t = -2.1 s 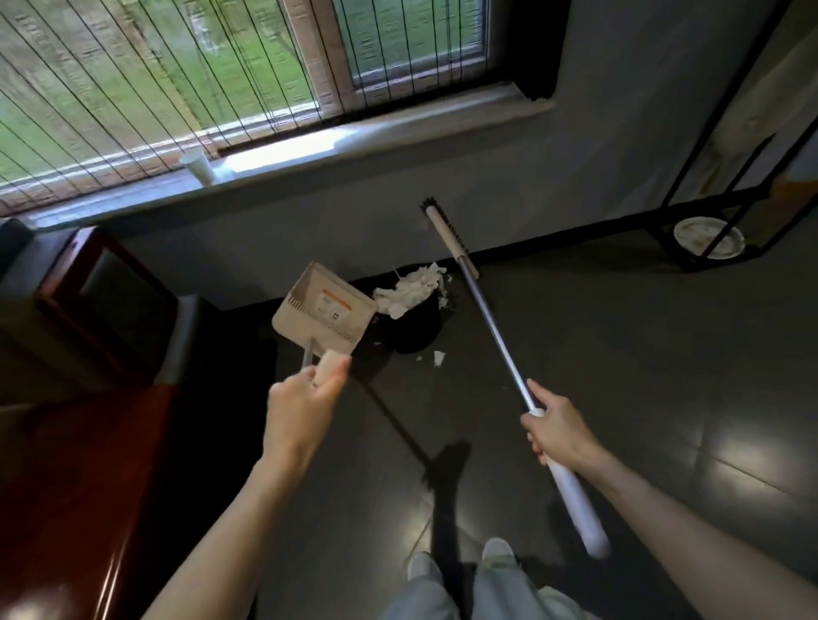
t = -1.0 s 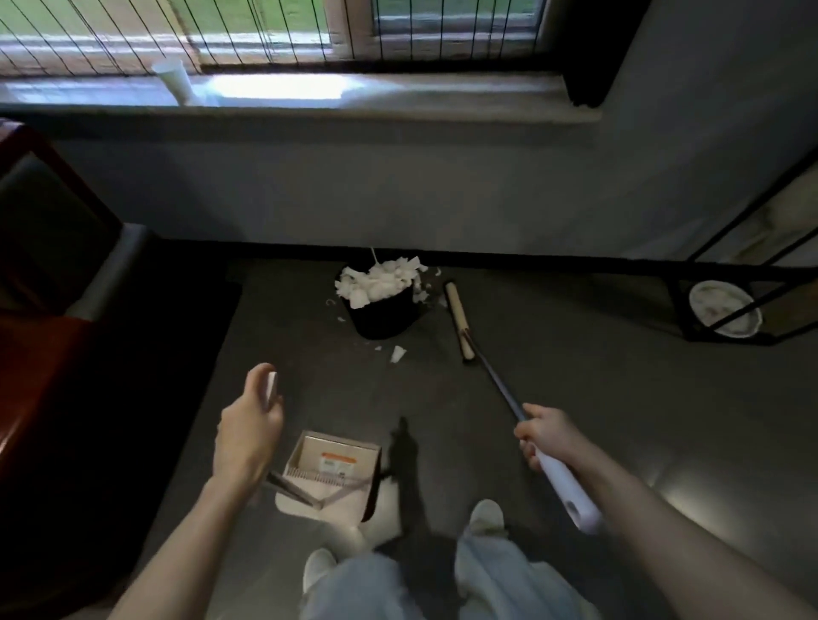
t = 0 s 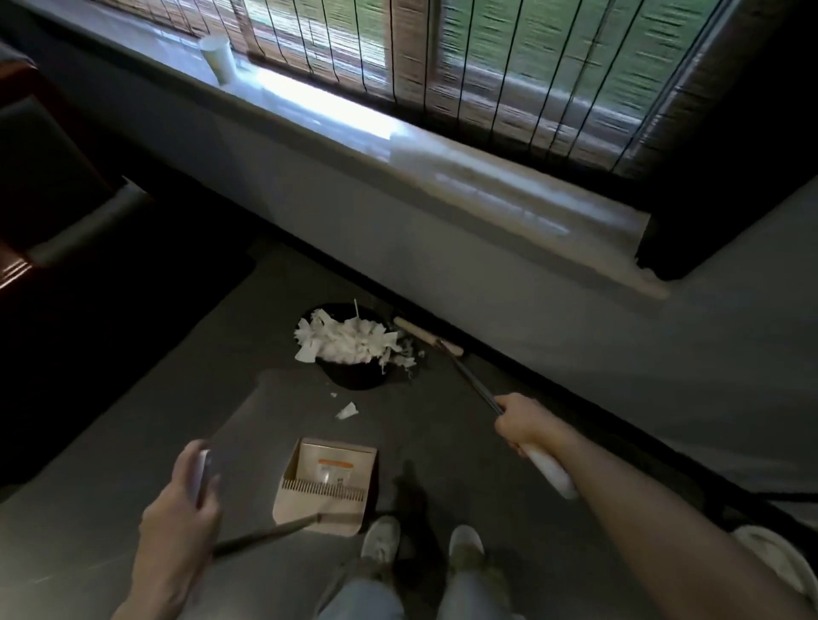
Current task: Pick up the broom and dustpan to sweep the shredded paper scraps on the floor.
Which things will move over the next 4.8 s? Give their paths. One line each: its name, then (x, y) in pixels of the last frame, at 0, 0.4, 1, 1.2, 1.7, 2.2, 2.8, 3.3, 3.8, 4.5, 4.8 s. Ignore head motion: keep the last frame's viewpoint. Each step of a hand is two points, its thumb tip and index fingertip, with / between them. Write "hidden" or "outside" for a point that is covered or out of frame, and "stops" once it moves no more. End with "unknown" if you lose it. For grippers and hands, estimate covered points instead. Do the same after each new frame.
broom with metal shaft and white grip: (479, 387) (469, 399) (477, 442) (452, 409) (371, 504) (125, 607) (105, 460) (80, 363) (97, 299) (185, 272) (185, 268)
beige long-handled dustpan: (325, 488) (345, 478) (304, 529) (298, 517) (234, 549) outside outside outside outside (46, 229) (44, 227)
pile of white paper scraps: (408, 358) (410, 360) (383, 408) (383, 408) (328, 439) (86, 529) (275, 433) stops
left hand: (222, 477)/(215, 448) (227, 488)/(216, 460) (212, 503)/(214, 466) (191, 504)/(194, 468) (138, 521)/(141, 479) outside outside outside outside (51, 191)/(67, 176) (50, 187)/(66, 172)
right hand: (503, 423)/(491, 399) (500, 441)/(485, 405) (497, 480)/(486, 454) (476, 459)/(470, 428) (377, 578)/(391, 514) outside (95, 504)/(114, 499) (59, 398)/(85, 393) (68, 325)/(97, 318) (156, 306)/(191, 292) (159, 295)/(184, 292)

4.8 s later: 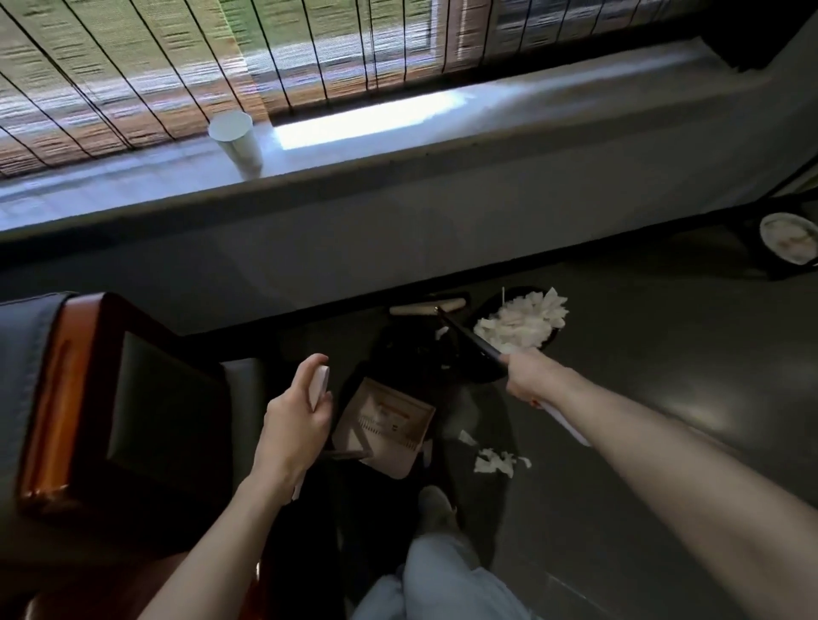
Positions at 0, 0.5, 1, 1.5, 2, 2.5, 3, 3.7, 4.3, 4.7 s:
broom with metal shaft and white grip: (486, 348) (489, 390) (540, 525) (537, 490) (645, 574) outside outside outside outside outside
beige long-handled dustpan: (382, 430) (387, 435) (388, 609) outside outside outside outside outside outside outside
pile of white paper scraps: (496, 461) (496, 461) (496, 461) (496, 461) (507, 485) outside outside outside hidden hidden
left hand: (326, 391)/(328, 358) (323, 397)/(325, 361) (332, 547)/(331, 495) outside/(389, 616) outside outside outside outside outside outside
right hand: (519, 383)/(506, 368) (534, 433)/(505, 391) (610, 583)/(559, 515) (579, 527)/(540, 489) (748, 617)/(665, 557) outside outside outside outside outside

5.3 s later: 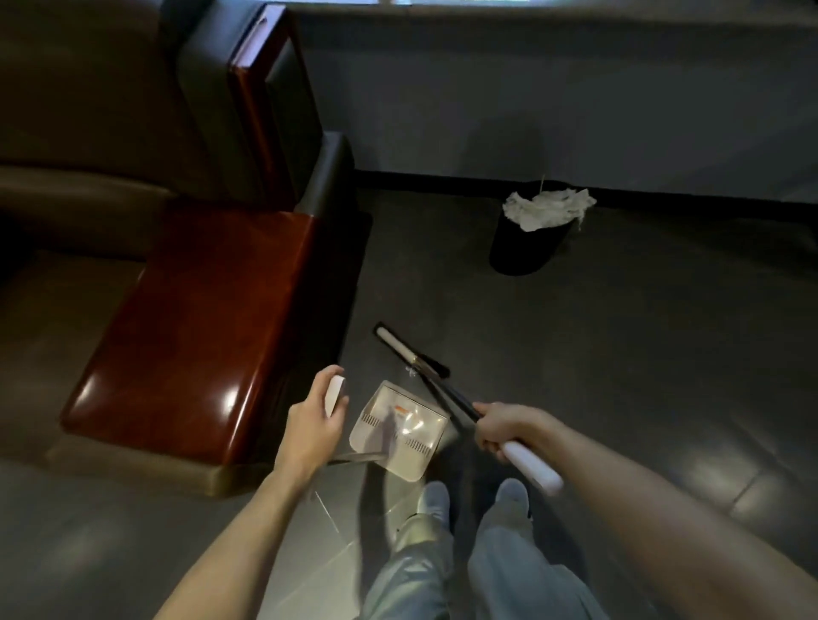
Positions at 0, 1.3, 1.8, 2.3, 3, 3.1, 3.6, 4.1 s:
broom with metal shaft and white grip: (463, 405) (809, 196) outside outside outside outside outside outside
beige long-handled dustpan: (397, 432) (583, 134) (666, 56) (706, 122) (771, 142) (793, 128) (761, 160) (761, 146)
left hand: (347, 396)/(345, 369) (545, 131)/(572, 72) (633, 115)/(653, 68) (712, 270)/(706, 245) (738, 316)/(673, 279) (737, 317)/(679, 275) (710, 334)/(669, 304) (636, 383)/(646, 347)
right hand: (488, 448)/(469, 422) outside outside outside outside outside outside outside

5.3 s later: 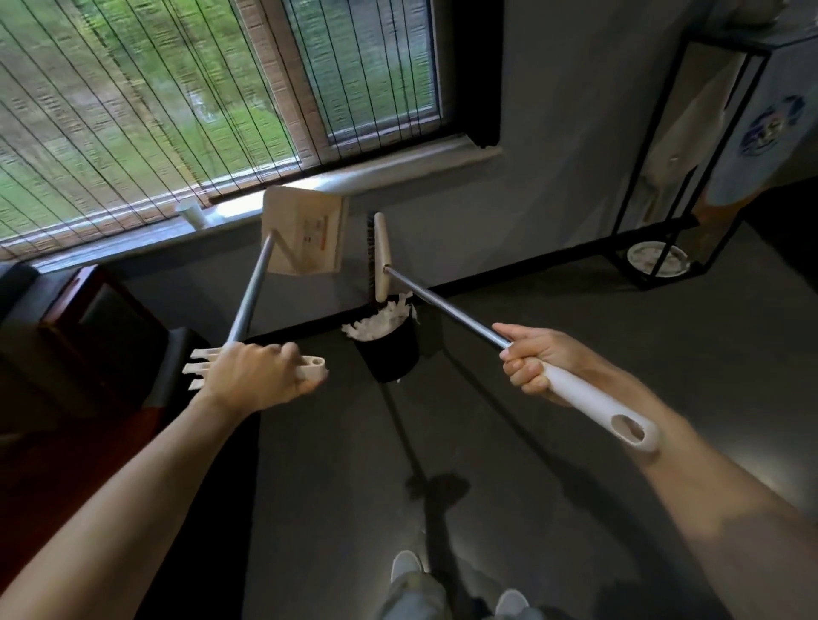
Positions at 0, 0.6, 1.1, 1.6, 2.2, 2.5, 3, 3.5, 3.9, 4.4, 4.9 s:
broom with metal shaft and white grip: (476, 326) (465, 390) (458, 386) (430, 334) (427, 318) (404, 347) (370, 316) (395, 184) (451, 147) (440, 109) (434, 156)
beige long-handled dustpan: (302, 233) (277, 479) (366, 438) (355, 357) (351, 358) (348, 368) (330, 389) (339, 335) (397, 275) (417, 210) (403, 196)
left hand: (317, 371)/(277, 377) (212, 391)/(217, 439) (307, 381)/(297, 357) (321, 337)/(318, 326) (321, 333)/(318, 321) (324, 341)/(319, 326) (327, 342)/(322, 314) (354, 293)/(362, 281) (389, 224)/(399, 215) (418, 173)/(424, 171) (412, 173)/(411, 178)
right hand: (499, 355)/(482, 329) (493, 416)/(478, 381) (475, 400)/(470, 384) (449, 341)/(437, 344) (453, 310)/(437, 314) (425, 348)/(419, 353) (385, 268)/(374, 299) (390, 138)/(411, 96) (451, 104)/(455, 57) (444, 83)/(442, 42) (436, 147)/(431, 120)

